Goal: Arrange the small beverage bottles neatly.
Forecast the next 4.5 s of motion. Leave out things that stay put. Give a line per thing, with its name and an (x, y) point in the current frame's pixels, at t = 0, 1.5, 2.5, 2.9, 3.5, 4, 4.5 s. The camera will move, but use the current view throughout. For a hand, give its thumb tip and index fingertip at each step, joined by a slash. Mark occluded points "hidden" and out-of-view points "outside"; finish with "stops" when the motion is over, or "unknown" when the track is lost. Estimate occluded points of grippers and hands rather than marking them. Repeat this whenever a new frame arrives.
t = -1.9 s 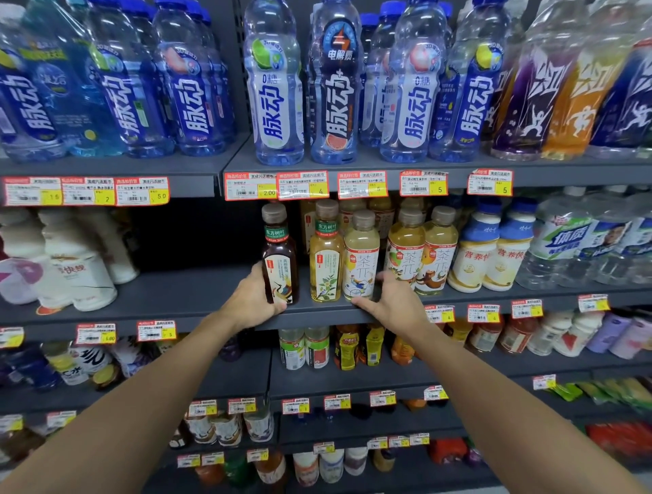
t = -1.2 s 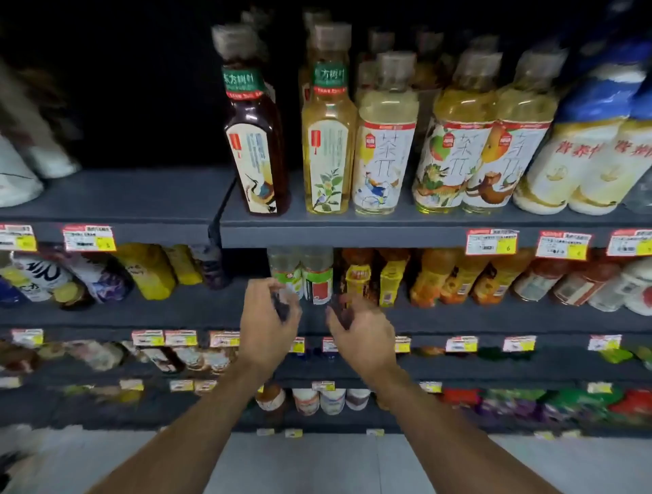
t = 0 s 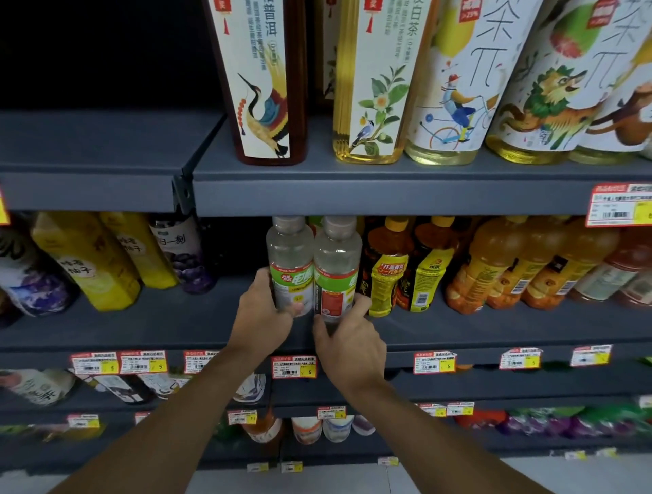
clear bottle with green label: (291, 265) (288, 268) (288, 274) (287, 276) stops
left hand: (300, 306)/(288, 280) (301, 313)/(283, 279) (308, 332)/(288, 290) (299, 344)/(284, 296) (299, 344)/(282, 290) (299, 345)/(283, 294) (353, 366)/(327, 354)
right hand: (320, 311)/(351, 301) (318, 310)/(354, 297) (327, 337)/(336, 297) (325, 337)/(345, 309) (328, 342)/(349, 304) (327, 338)/(349, 304) (384, 329)/(396, 312)

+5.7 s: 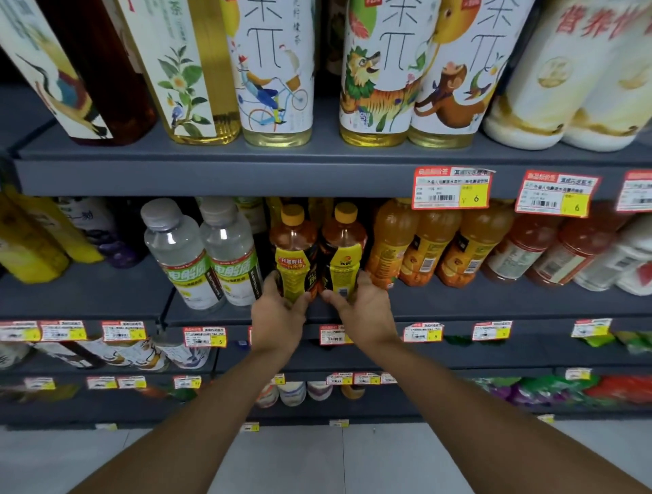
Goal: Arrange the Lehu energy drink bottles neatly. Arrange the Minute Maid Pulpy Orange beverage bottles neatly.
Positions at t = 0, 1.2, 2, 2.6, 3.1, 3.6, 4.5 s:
left hand: (307, 291)/(285, 273) (323, 289)/(283, 290) (305, 310)/(284, 286) (300, 309)/(277, 281) (297, 308)/(276, 283) (292, 309)/(275, 282) (401, 286)/(379, 276)
right hand: (327, 288)/(349, 278) (335, 302)/(366, 283) (334, 309)/(357, 276) (335, 312)/(362, 284) (335, 311)/(358, 281) (334, 309)/(355, 279) (421, 282)/(438, 276)

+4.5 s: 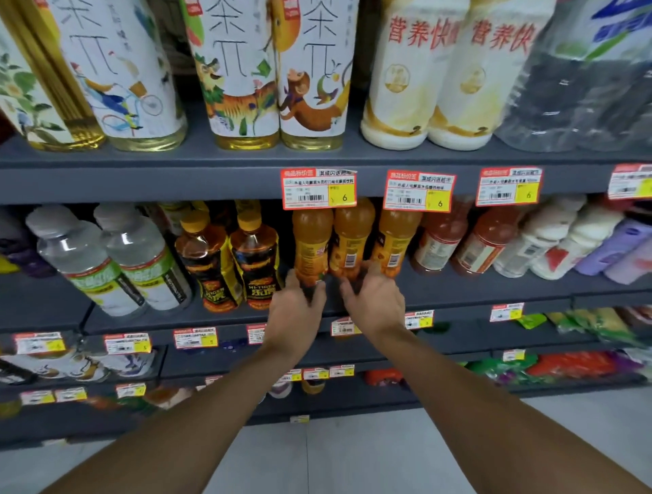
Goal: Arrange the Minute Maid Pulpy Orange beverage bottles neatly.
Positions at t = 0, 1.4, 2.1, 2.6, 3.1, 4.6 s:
Minute Maid orange bottle: (350, 240) (363, 247) (359, 248) (356, 248) (355, 246) (357, 253)
left hand: (321, 282)/(304, 272) (334, 291)/(299, 271) (329, 290)/(301, 264) (322, 297)/(298, 269) (320, 304)/(299, 285) (365, 285)/(344, 284)
right hand: (344, 276)/(362, 270) (340, 287)/(374, 271) (354, 294)/(362, 266) (346, 301)/(363, 269) (347, 302)/(366, 272) (391, 273)/(407, 255)

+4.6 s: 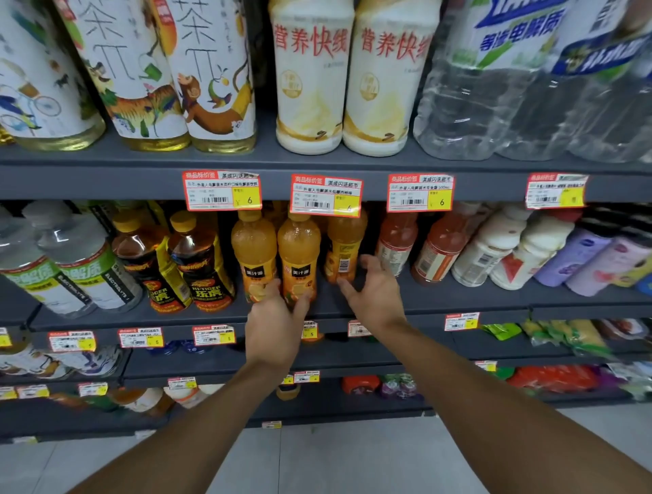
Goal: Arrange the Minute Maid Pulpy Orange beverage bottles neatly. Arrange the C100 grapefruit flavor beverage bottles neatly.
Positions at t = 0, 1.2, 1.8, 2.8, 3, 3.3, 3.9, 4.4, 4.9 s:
left hand: (306, 290)/(287, 288) (307, 285)/(292, 289) (300, 302)/(287, 297) (308, 304)/(299, 313) (345, 316)/(342, 318) (391, 299)/(382, 281) (404, 277)/(361, 254) (405, 270)/(374, 255) (403, 287)/(381, 265)
right hand: (339, 279)/(359, 260) (336, 304)/(342, 268) (336, 309)/(346, 273) (348, 305)/(365, 266) (391, 291)/(402, 272) (421, 279)/(450, 274) (421, 272)/(444, 258) (423, 274)/(440, 259) (425, 289)/(429, 263)

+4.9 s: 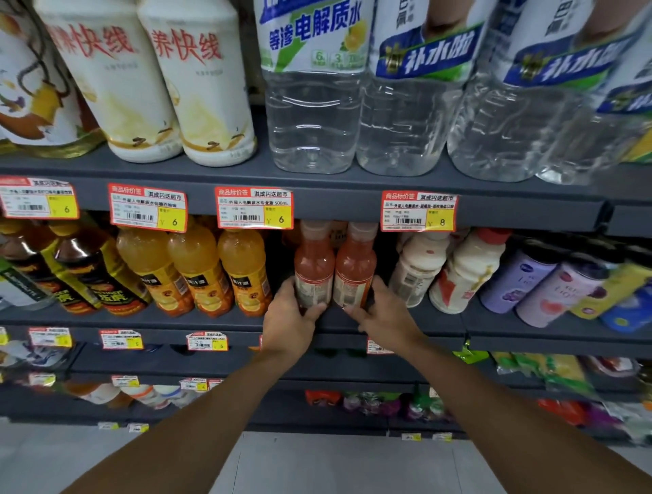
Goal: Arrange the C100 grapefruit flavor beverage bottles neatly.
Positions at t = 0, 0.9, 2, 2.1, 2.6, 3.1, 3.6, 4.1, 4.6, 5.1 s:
left hand: (321, 304)/(302, 278) (325, 303)/(304, 276) (323, 298)/(296, 285) (320, 302)/(294, 288) (332, 304)/(294, 294) (328, 303)/(295, 278) (331, 308)/(292, 283) (322, 312)/(301, 284) (318, 320)/(298, 282) (325, 317)/(305, 278)
right hand: (345, 307)/(355, 279) (336, 305)/(364, 280) (341, 298)/(371, 274) (336, 299)/(372, 275) (336, 300)/(372, 278) (330, 303)/(369, 271) (333, 303)/(367, 273) (335, 310)/(350, 287) (331, 323)/(351, 280) (339, 321)/(357, 282)

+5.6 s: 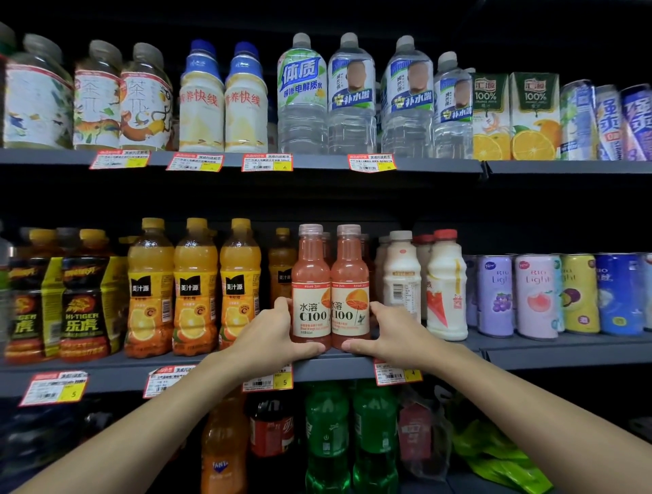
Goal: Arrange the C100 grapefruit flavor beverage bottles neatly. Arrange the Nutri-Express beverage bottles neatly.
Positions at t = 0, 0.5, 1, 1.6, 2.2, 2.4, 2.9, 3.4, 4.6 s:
white-capped Nutri-Express bottle: (401, 282) (401, 282) (401, 282) (401, 282) (404, 283) (400, 281) (405, 285) (412, 286) (415, 287)
left hand: (326, 346)/(297, 302) (326, 344)/(299, 301) (325, 343)/(304, 304) (327, 327)/(285, 306) (420, 309)/(392, 302) (420, 310)/(390, 307) (420, 314)/(393, 308) (444, 317)/(402, 306) (446, 341)/(405, 305)
right hand: (341, 344)/(353, 312) (343, 347)/(358, 313) (343, 347)/(364, 317) (344, 338)/(362, 314) (436, 304)/(473, 285) (431, 312)/(463, 303) (446, 317)/(452, 304) (451, 322)/(466, 303) (459, 343)/(460, 311)

